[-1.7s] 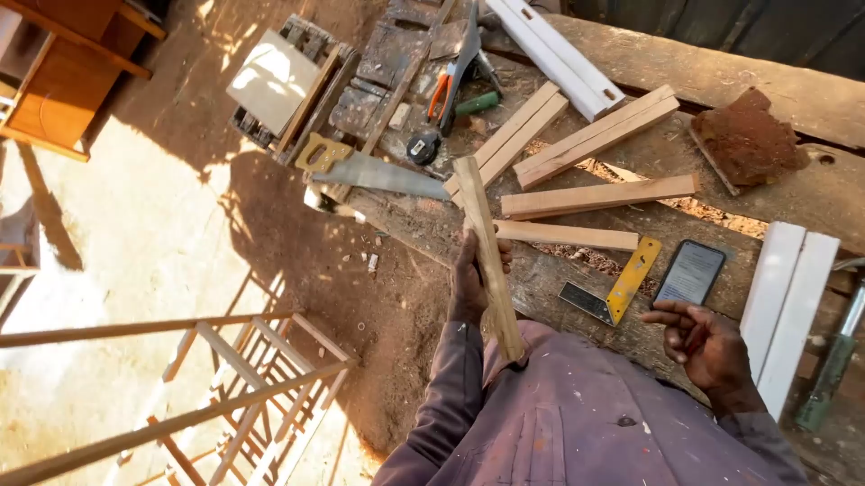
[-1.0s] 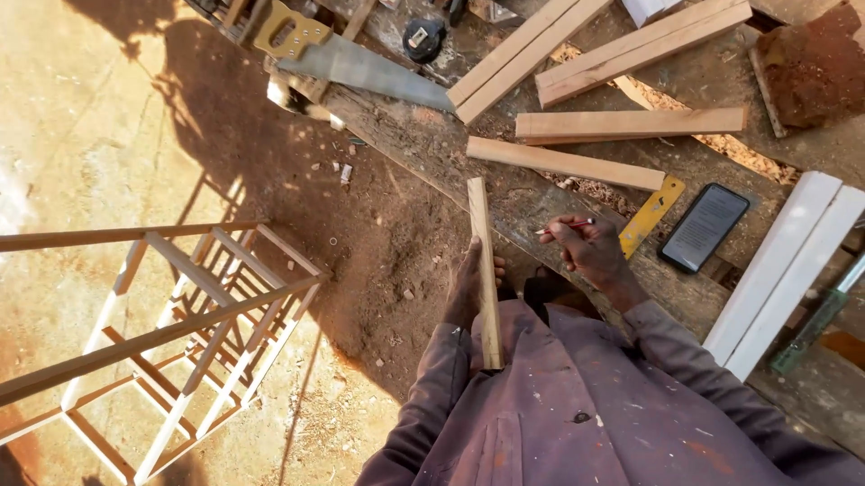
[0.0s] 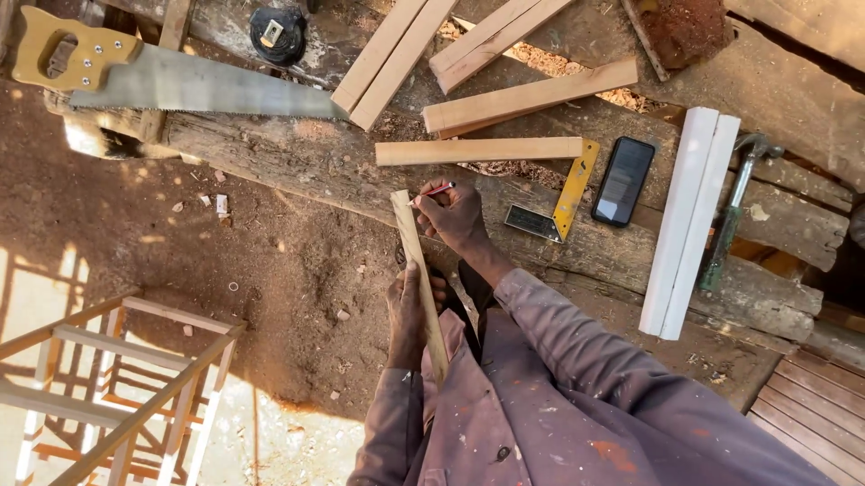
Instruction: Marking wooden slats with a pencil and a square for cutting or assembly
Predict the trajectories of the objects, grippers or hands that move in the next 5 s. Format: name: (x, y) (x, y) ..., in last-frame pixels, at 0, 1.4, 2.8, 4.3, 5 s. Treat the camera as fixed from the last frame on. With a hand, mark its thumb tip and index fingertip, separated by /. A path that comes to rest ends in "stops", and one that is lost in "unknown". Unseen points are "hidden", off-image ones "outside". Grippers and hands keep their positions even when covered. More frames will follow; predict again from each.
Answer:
light wooden slat: (420, 283) (420, 287) (380, 197) stops
red pencil: (434, 192) (429, 193) (500, 219) (487, 237) (550, 278)
left hand: (411, 262)/(434, 278) (408, 264)/(427, 275) (416, 211)/(415, 215) (431, 206)/(421, 217) (414, 210)/(419, 215)
right hand: (419, 200)/(421, 197) (414, 200)/(415, 200) (485, 230)/(488, 227) (475, 246)/(478, 247) (540, 288)/(536, 286)

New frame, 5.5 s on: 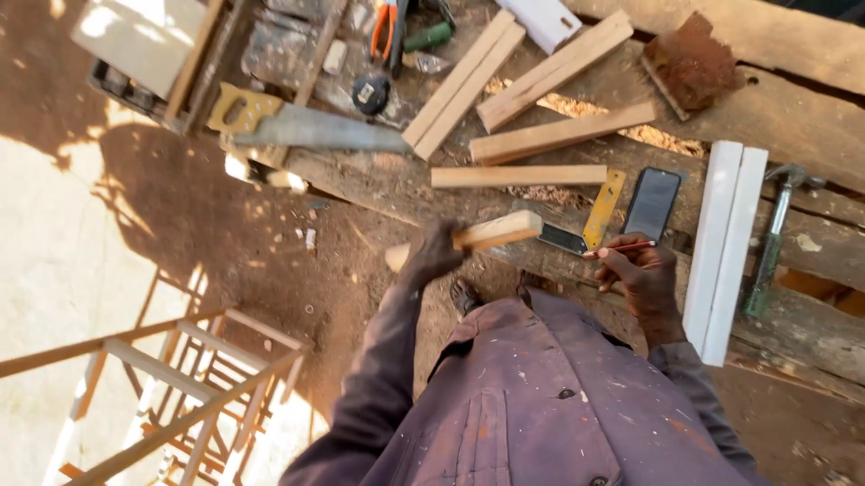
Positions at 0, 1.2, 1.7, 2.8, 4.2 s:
light wooden slat: (470, 238) (478, 276) (476, 273) (490, 262) (431, 238)
red pencil: (620, 248) (572, 265) (596, 273) (555, 243) (560, 212)
left hand: (472, 250)/(468, 239) (512, 287)/(516, 272) (508, 280)/(508, 260) (513, 265)/(472, 265) (480, 230)/(440, 230)
right hand: (601, 250)/(604, 247) (555, 283)/(553, 278) (577, 291)/(576, 285) (531, 253)/(531, 249) (542, 218)/(545, 214)

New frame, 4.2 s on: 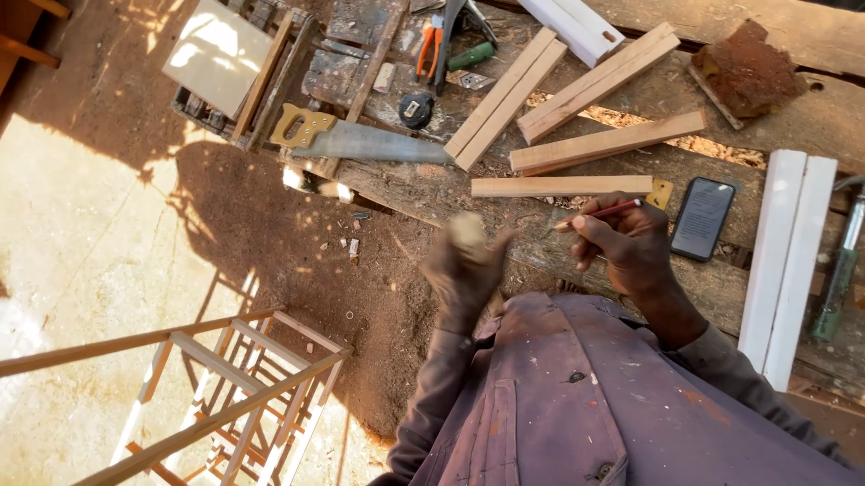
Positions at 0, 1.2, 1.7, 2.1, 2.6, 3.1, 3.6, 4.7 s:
light wooden slat: (468, 236) (416, 201) (418, 211) (452, 231) (449, 239) (450, 245) (456, 246) (511, 299)
red pencil: (597, 213) (542, 261) (552, 279) (542, 270) (541, 277) (558, 255) (526, 270) (493, 255)
left hand: (516, 230)/(476, 229) (438, 207)/(450, 219) (436, 212)/(446, 220) (454, 218)/(472, 227) (449, 222)/(465, 235) (444, 226)/(464, 234) (449, 227)/(467, 240) (531, 279)/(525, 236)
right hand: (578, 219)/(581, 215) (526, 282)/(526, 277) (535, 299)/(534, 297) (519, 279)/(520, 272) (515, 285)/(516, 283) (532, 263)/(537, 259) (500, 279)/(504, 278) (480, 287)/(481, 284)

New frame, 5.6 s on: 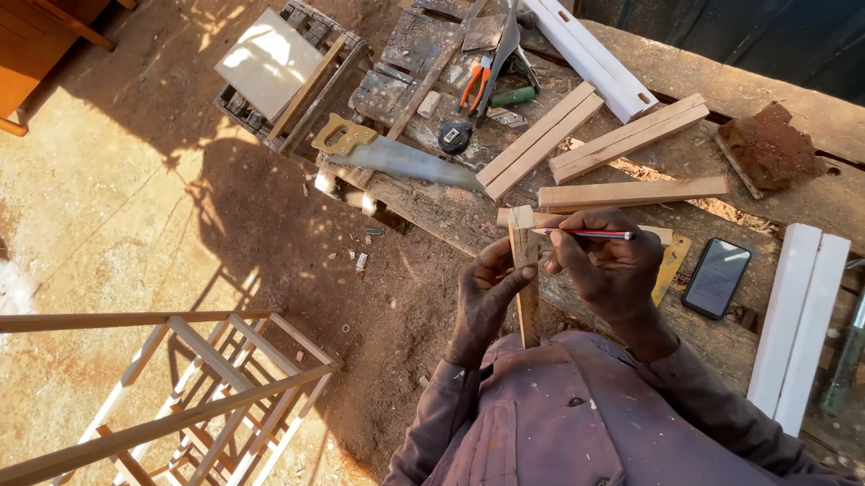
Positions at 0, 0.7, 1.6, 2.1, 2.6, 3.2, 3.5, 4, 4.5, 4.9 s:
light wooden slat: (526, 273) (524, 272) (514, 275) (504, 252) (503, 256) (470, 285) (456, 232) stops
red pencil: (584, 234) (579, 226) (586, 194) (561, 240) (557, 241) (621, 255) (690, 286) (745, 302) (779, 306) (746, 293)
light wooden slat: (568, 224) (568, 224) (568, 224) (568, 224) (568, 224) (568, 224) (568, 224) (620, 188) (631, 196) (688, 167)
left hand: (540, 269)/(529, 233) (540, 265)/(525, 230) (523, 269)/(509, 237) (528, 262)/(505, 227) (524, 265)/(501, 231) (524, 296)/(540, 275) (507, 246)/(527, 239) (568, 239)/(566, 224) (551, 242)/(558, 226) (587, 254)/(564, 250)
right hand: (555, 232)/(565, 225) (551, 225)/(558, 222) (554, 192)/(561, 187) (537, 247)/(540, 241) (531, 247)/(532, 242) (597, 254)/(599, 257) (667, 280)/(665, 289) (718, 297)/(723, 302) (753, 302)/(757, 300) (727, 293)/(729, 292)

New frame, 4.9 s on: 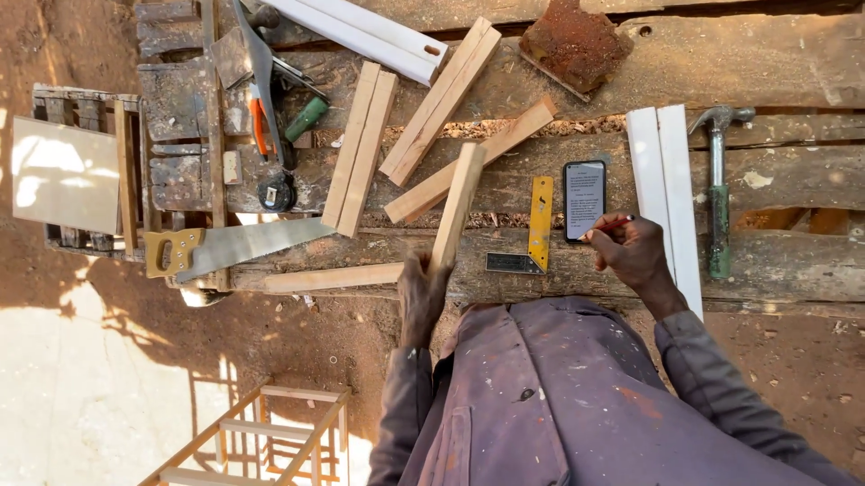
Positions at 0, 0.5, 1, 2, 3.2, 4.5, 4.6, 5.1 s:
red pencil: (607, 229) (628, 233) (595, 263) (583, 266) (589, 264) (540, 275) (535, 276) (514, 269)
light wooden slat: (454, 216) (489, 259) (504, 281) (509, 289) (491, 293) (471, 299) (471, 292) (414, 259)
left hand: (455, 262)/(437, 261) (475, 288)/(462, 287) (485, 305)/(467, 303) (484, 303)/(467, 300) (443, 289)/(445, 290) (431, 297)/(433, 298) (431, 293)/(432, 291) (405, 258)/(413, 244)
right hand: (591, 237)/(592, 234) (615, 240)/(614, 236) (584, 265)/(584, 263) (569, 270)/(572, 267) (581, 263)/(582, 259) (529, 284)/(529, 281) (526, 285)/(525, 283) (498, 287)/(497, 283)

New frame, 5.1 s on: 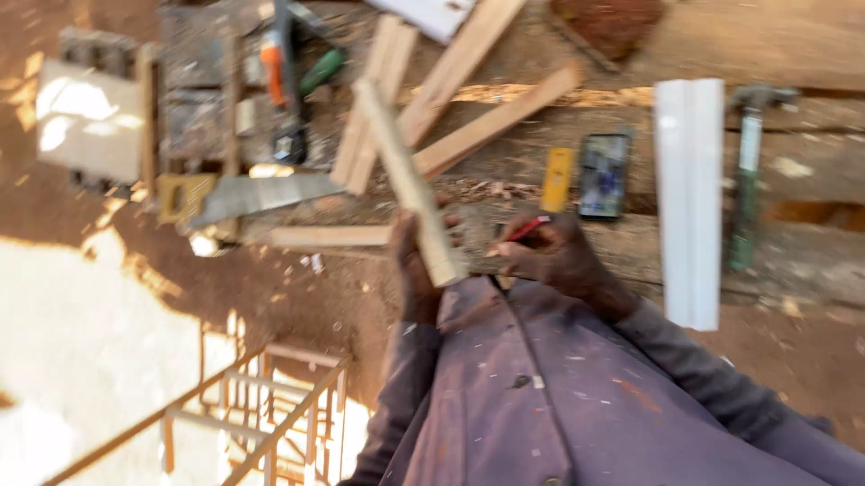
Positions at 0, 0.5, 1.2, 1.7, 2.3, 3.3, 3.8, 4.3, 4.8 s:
red pencil: (520, 232) (495, 246) (481, 243) (491, 255) (474, 259) (496, 220) (485, 266) (504, 238) (498, 238)
light wooden slat: (409, 181) (405, 168) (383, 178) (381, 200) (397, 211) (390, 196) (397, 206) (426, 196) (502, 290)
left hand: (410, 212)/(420, 200) (417, 208)/(415, 185) (402, 217)/(392, 195) (389, 216)/(396, 204) (402, 220)/(422, 212) (406, 235)/(416, 214) (405, 226)/(426, 222) (437, 265)/(423, 212) (440, 291)/(466, 276)
right hand: (501, 249)/(501, 245) (472, 257)/(472, 253) (461, 256)/(459, 256) (466, 267)/(465, 266) (452, 265)/(453, 260) (474, 234)/(472, 231) (468, 284)/(467, 280) (479, 248)/(482, 243) (490, 248)/(491, 246)

